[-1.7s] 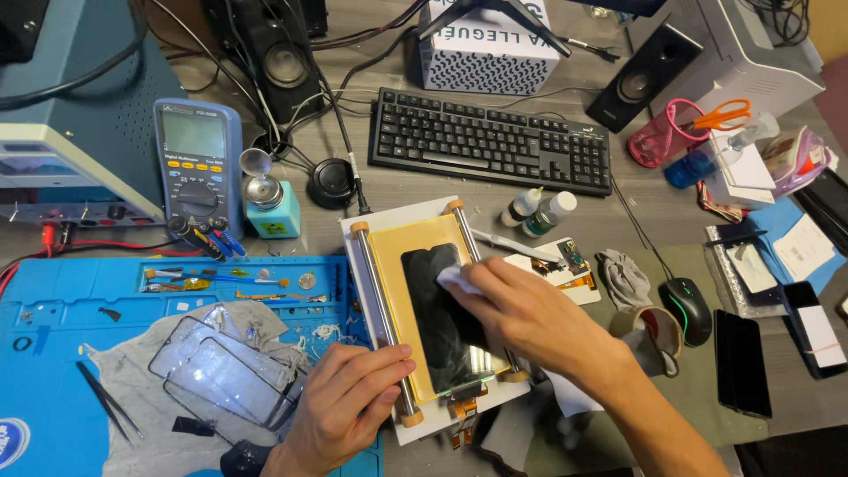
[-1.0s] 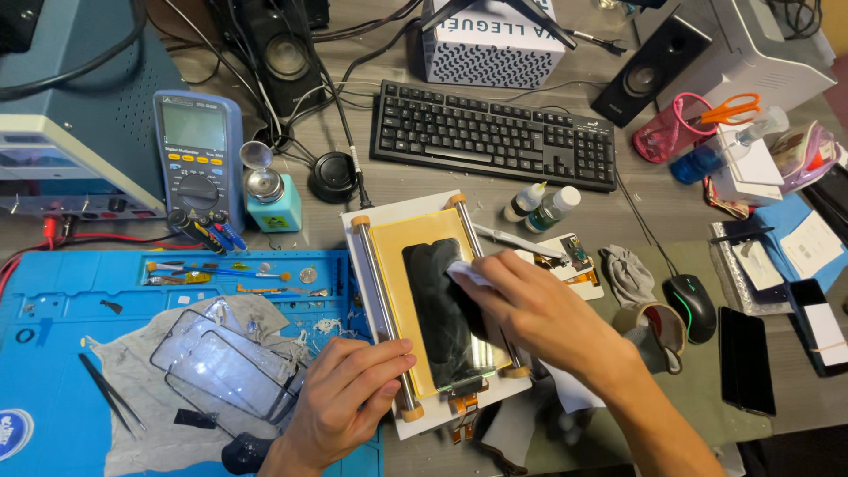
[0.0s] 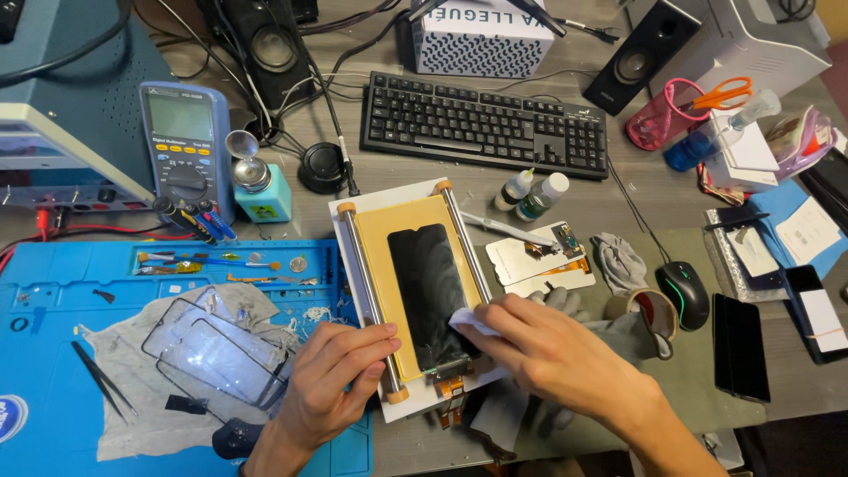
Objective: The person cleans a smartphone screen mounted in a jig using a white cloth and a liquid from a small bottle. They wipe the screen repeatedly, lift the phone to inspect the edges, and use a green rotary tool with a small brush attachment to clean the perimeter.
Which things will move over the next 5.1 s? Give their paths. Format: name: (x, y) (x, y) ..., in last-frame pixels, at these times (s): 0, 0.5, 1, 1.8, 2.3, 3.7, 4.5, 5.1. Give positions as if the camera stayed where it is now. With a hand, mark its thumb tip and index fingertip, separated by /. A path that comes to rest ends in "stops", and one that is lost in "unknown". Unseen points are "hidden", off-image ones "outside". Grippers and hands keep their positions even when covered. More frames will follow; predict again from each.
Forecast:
white cleaning cloth: (466, 321) (463, 303) (439, 338) (448, 358) (468, 355) (447, 362) stops
left hand: (378, 362)/(396, 341) (376, 390)/(398, 343) (378, 389)/(400, 346) (381, 386)/(385, 344) (390, 398)/(403, 349) (379, 393)/(401, 347) stops
right hand: (498, 343)/(458, 319) (489, 323)/(455, 298) (455, 365)/(433, 338) (468, 379)/(443, 359) (493, 371)/(460, 357) (468, 373)/(448, 369) stops

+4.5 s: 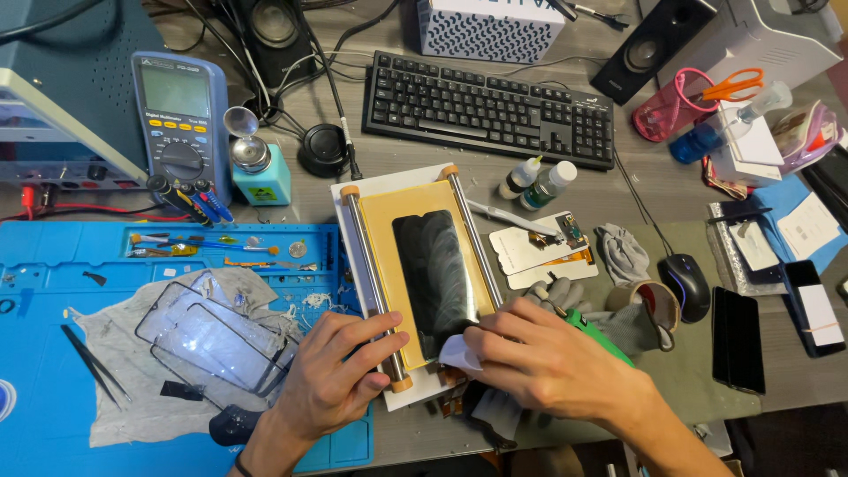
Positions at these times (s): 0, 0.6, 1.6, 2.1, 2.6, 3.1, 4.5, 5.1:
white cleaning cloth: (457, 352) (456, 351) (459, 354) (443, 358) (448, 354) (443, 329) (431, 335) (434, 344)
right hand: (477, 363)/(464, 358) (481, 365)/(457, 358) (477, 362)/(490, 364) (462, 363)/(464, 365) (475, 366)/(442, 356) (471, 338)/(436, 325) (449, 347)/(446, 336) (462, 356)/(459, 338)

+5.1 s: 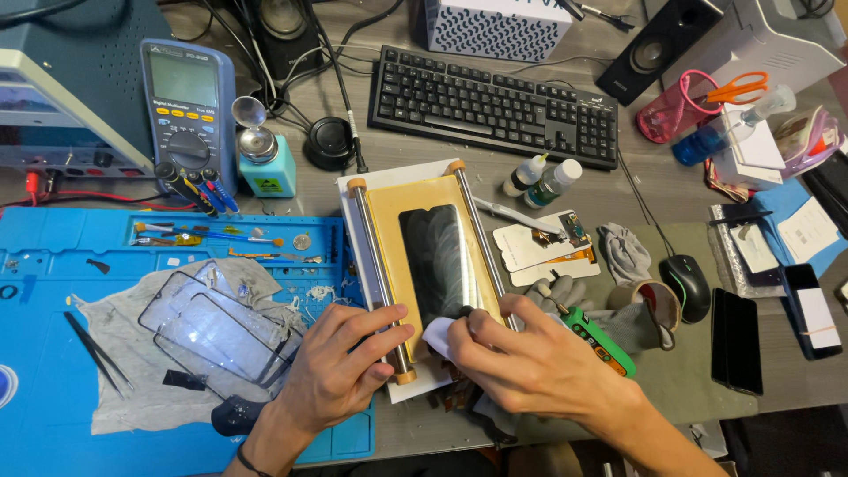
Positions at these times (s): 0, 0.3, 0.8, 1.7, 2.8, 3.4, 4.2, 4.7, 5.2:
white cleaning cloth: (439, 337) (438, 341) (437, 353) (430, 347) (578, 345) (547, 373) (461, 449) (457, 422) (476, 426)
left hand: (389, 373)/(411, 327) (388, 373)/(410, 327) (388, 372)/(410, 328) (387, 372)/(410, 328) (439, 365)/(443, 354) (464, 457)/(471, 463) (478, 471)/(441, 459) (459, 429)/(447, 412) (443, 467)/(461, 452)
right hand: (466, 349)/(463, 332) (474, 356)/(464, 338) (479, 368)/(467, 355) (458, 358)/(451, 342) (578, 366)/(569, 354) (555, 397)/(537, 387) (506, 438)/(490, 450) (479, 421)/(471, 409) (487, 418)/(492, 414)

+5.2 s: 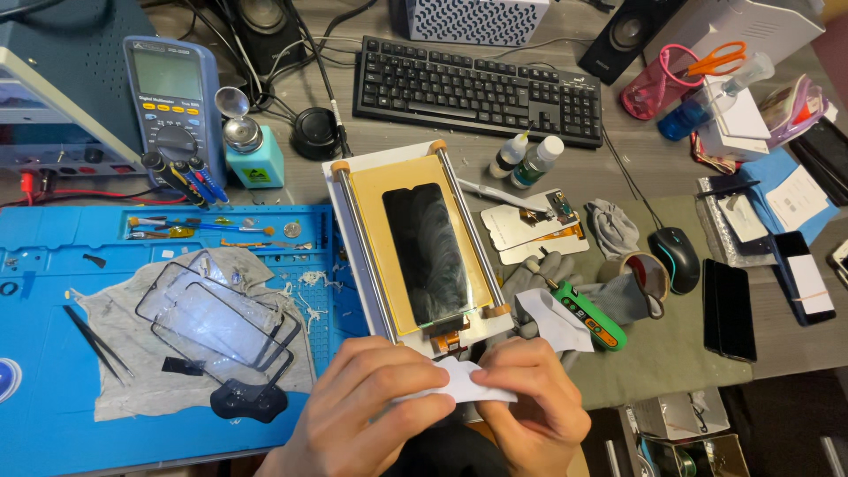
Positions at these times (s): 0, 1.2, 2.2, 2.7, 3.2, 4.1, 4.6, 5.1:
white cleaning cloth: (460, 382) (473, 361) (458, 382) (464, 372) (484, 317) (456, 254) (435, 271) (440, 235)
left hand: (425, 412)/(444, 402) (462, 381)/(457, 373) (457, 373)/(449, 363) (456, 377)/(454, 370) (424, 374)/(436, 364) (409, 346)/(411, 339) (409, 347)/(408, 340) (413, 346)/(414, 333)
right hand: (474, 379)/(477, 373) (481, 359)/(470, 367) (474, 403)/(471, 377) (460, 383)/(464, 371) (497, 322)/(489, 313) (488, 259)/(461, 249) (456, 282)/(435, 270) (463, 244)/(440, 233)

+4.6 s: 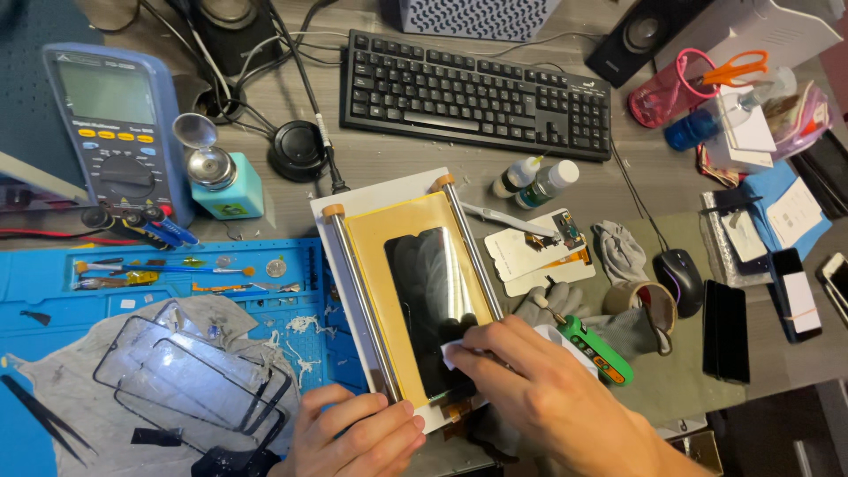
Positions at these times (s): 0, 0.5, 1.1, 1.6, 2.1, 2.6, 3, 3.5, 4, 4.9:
white cleaning cloth: (450, 354) (453, 305) (454, 331) (427, 350) (438, 350) (425, 373) (426, 374) (510, 433) (465, 456) (361, 400)
left hand: (420, 432)/(418, 427) (424, 431)/(425, 418) (402, 425)/(396, 438) (411, 424)/(414, 420) (420, 436)/(417, 423) (414, 438)/(412, 423) (415, 437)/(412, 423) (417, 438)/(411, 427) (467, 461)/(470, 441) (363, 400)/(375, 383)
right hand: (475, 369)/(450, 352) (479, 316)/(454, 304) (481, 341)/(453, 333) (450, 368)/(425, 363) (461, 374)/(436, 361) (446, 402)/(428, 387) (444, 397)/(424, 388) (539, 437)/(509, 438) (455, 445)/(456, 465) (512, 188)/(534, 161)

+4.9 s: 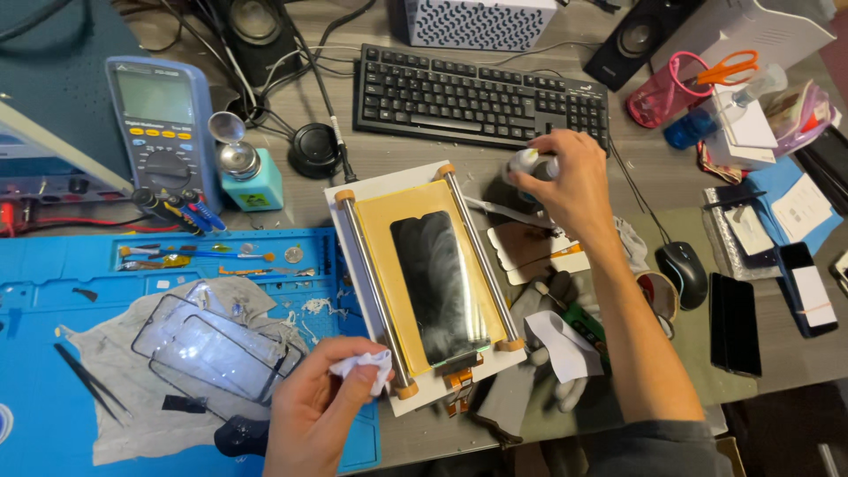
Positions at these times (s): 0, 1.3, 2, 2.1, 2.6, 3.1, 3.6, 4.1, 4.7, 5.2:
white cleaning cloth: (367, 367) (402, 377) (386, 373) (391, 356) (394, 340) (432, 360) (456, 359) (465, 357) (458, 356) (470, 358)
small squeeze bottle with yellow needle tip: (522, 166) (510, 361) (592, 283) (605, 244) (584, 183) stops
left hand: (368, 366)/(381, 353) (401, 366)/(409, 362) (398, 369)/(399, 362) (403, 358)/(411, 348) (409, 342)/(421, 334) (431, 368)/(444, 350) (459, 367)/(460, 348) (463, 367)/(460, 350) (460, 363)/(449, 352) (464, 356)/(459, 353)
right hand: (510, 178)/(529, 152) (524, 348)/(517, 339) (575, 300)/(592, 270) (585, 254)/(611, 231) (574, 188)/(595, 178) (608, 276)/(638, 260) (589, 332)/(604, 328) (592, 334)/(606, 330) (604, 339)/(619, 337) (610, 342)/(624, 342)

